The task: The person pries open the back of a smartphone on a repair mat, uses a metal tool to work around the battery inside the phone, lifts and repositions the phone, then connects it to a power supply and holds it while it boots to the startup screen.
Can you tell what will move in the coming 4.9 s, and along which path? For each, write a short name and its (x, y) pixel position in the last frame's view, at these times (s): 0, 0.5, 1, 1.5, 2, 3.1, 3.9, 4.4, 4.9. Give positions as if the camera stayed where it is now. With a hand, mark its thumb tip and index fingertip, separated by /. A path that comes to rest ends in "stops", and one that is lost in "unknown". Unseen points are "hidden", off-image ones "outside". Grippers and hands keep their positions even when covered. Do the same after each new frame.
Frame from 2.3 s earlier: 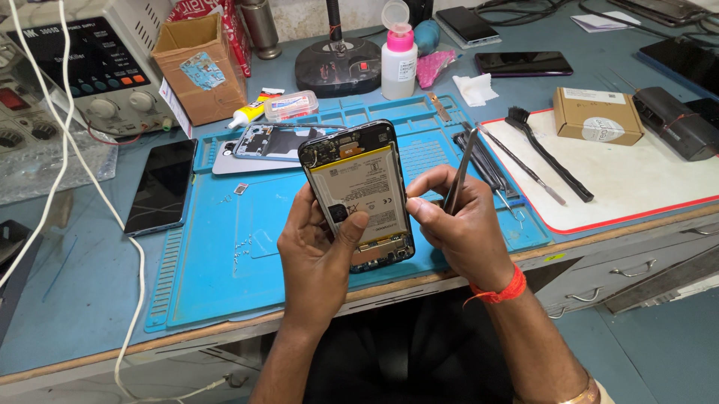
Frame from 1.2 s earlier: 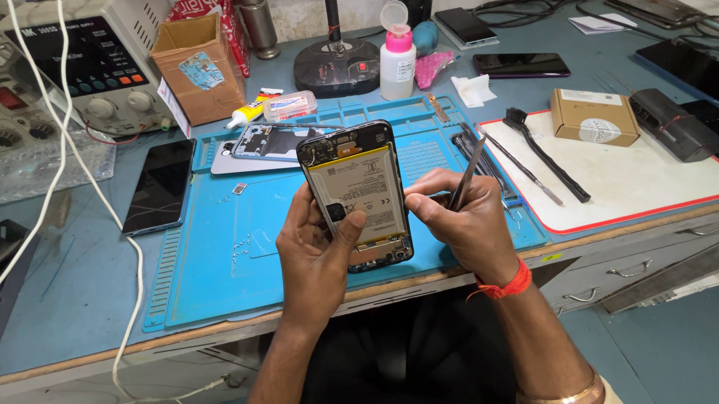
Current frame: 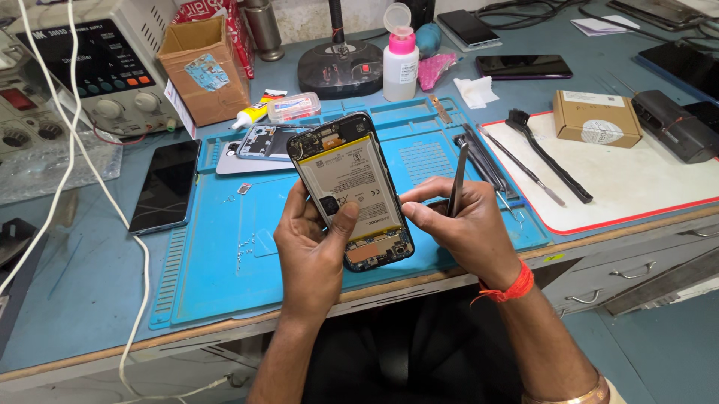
metal tweezers: (457, 182) (458, 183) (455, 184) (454, 185) (453, 181) (451, 168) stops
left hand: (355, 204)/(335, 169) (358, 205)/(336, 168) (358, 207)/(336, 170) (359, 206)/(338, 171) (359, 207)/(338, 170) (364, 212)/(345, 175) (366, 210)/(347, 173) (368, 212)/(349, 173) (359, 207)/(341, 174)
right hand: (408, 209)/(400, 204) (410, 209)/(406, 206) (409, 210)/(405, 207) (410, 211)/(409, 211) (410, 204)/(407, 205) (413, 206)/(416, 208) (415, 205)/(414, 204) (418, 205)/(421, 208) (419, 200)/(408, 206)

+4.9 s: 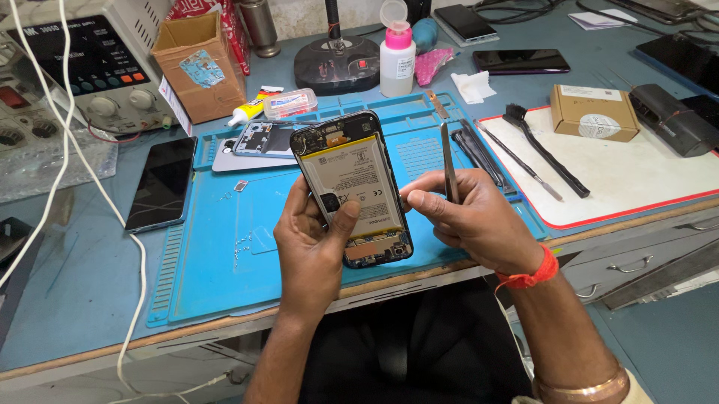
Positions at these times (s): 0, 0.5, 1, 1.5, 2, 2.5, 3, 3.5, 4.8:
opened smartphone with exposed battery: (352, 190) (353, 190) (355, 190) (355, 190) (359, 189) (385, 207) (394, 229) (397, 228) (357, 222)
metal tweezers: (448, 166) (442, 165) (446, 167) (446, 167) (465, 157) (531, 163) (524, 161) (513, 162) (430, 172)
left hand: (356, 204)/(338, 170) (359, 204)/(341, 169) (360, 205)/(343, 169) (360, 205)/(341, 168) (364, 204)/(347, 170) (388, 207)/(394, 152) (398, 222)/(427, 207) (390, 218)/(404, 198) (355, 259)/(356, 181)
right hand: (417, 196)/(406, 202) (411, 198)/(405, 203) (415, 200)/(408, 203) (416, 200)/(407, 204) (433, 176)/(418, 174) (517, 153)/(496, 145) (520, 154)/(491, 148) (497, 156)/(478, 149) (426, 178)/(416, 151)

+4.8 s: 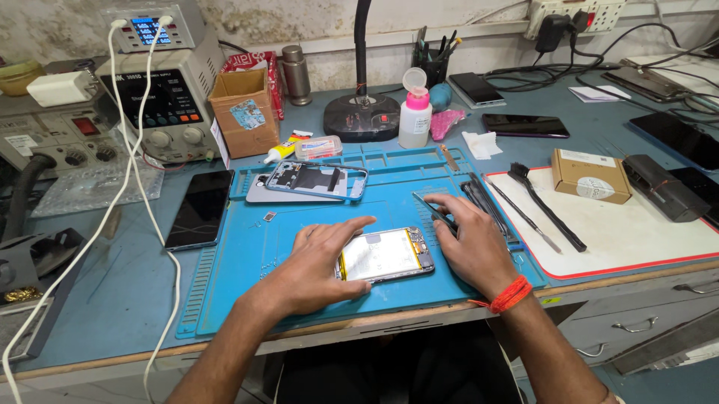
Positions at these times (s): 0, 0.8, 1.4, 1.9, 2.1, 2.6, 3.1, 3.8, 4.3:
metal tweezers: (440, 217) (439, 221) (427, 210) stops
light blue phone mid-frame: (317, 181) (325, 183) (336, 166) (397, 174) (403, 163) (404, 161) (404, 169) (401, 152) (321, 165)
left hand: (365, 293)/(371, 220) (322, 201)/(326, 179) (339, 212)/(354, 200) (389, 237)/(405, 225) (370, 212)/(319, 159) (370, 165)/(366, 147) (376, 170)/(376, 153) (389, 183)/(390, 163) (307, 184)/(296, 169)
right hand: (436, 222)/(428, 197) (436, 229)/(426, 201) (433, 216)/(439, 189) (448, 211)/(443, 186) (453, 208)/(451, 184) (446, 215)/(449, 187) (451, 211)/(445, 188) (449, 211)/(452, 178) (441, 220)/(440, 194)

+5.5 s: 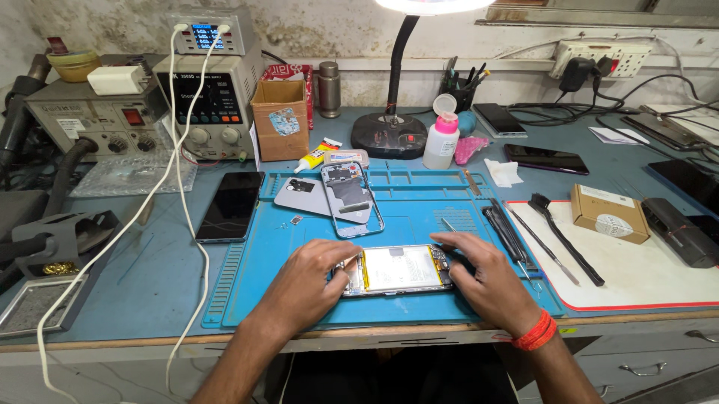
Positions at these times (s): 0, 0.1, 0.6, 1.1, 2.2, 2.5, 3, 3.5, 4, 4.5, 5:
left hand: (348, 266)/(356, 253) (343, 269)/(357, 255) (347, 266)/(356, 256) (350, 263)/(360, 255) (343, 269)/(357, 255) (346, 265)/(360, 253) (359, 310)/(364, 233) (359, 307)/(372, 230) (359, 256)/(351, 222) (360, 252)/(358, 225) (360, 250)/(349, 224)
right hand: (455, 264)/(436, 235) (457, 264)/(436, 234) (456, 262)/(436, 234) (456, 262)/(436, 236) (455, 263)/(436, 237) (454, 261)/(437, 235) (447, 260)/(436, 237) (426, 262)/(428, 229) stops

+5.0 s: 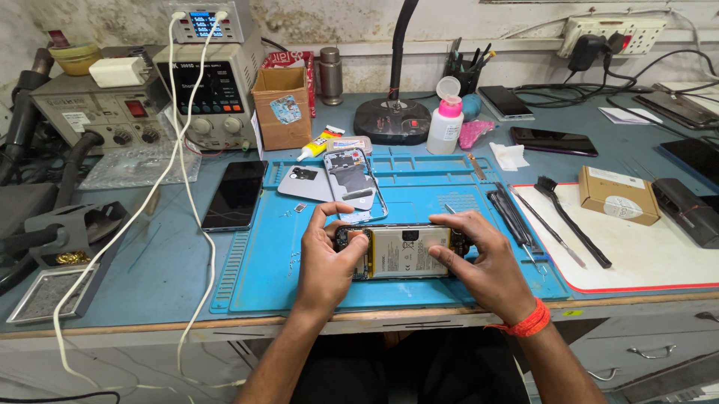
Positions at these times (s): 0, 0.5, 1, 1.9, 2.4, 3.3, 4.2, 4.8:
opened smartphone with exposed battery: (401, 251) (401, 249) (408, 234) (395, 268) stops
white charging cable: (211, 242) (211, 242) (211, 242) (211, 242) (211, 242) (261, 231) (240, 234) (242, 234)
left hand: (365, 236)/(353, 211) (366, 227)/(346, 193) (345, 215)/(323, 191) (375, 276)/(382, 252) (342, 325)/(348, 296) (261, 377)/(267, 358) (349, 345)/(345, 323) (358, 323)/(353, 319)
right hand: (429, 252)/(430, 219) (437, 248)/(432, 225) (447, 238)/(440, 213) (404, 283)/(407, 248) (387, 329)/(384, 297) (325, 391)/(311, 375) (388, 334)/(383, 284) (385, 334)/(373, 290)

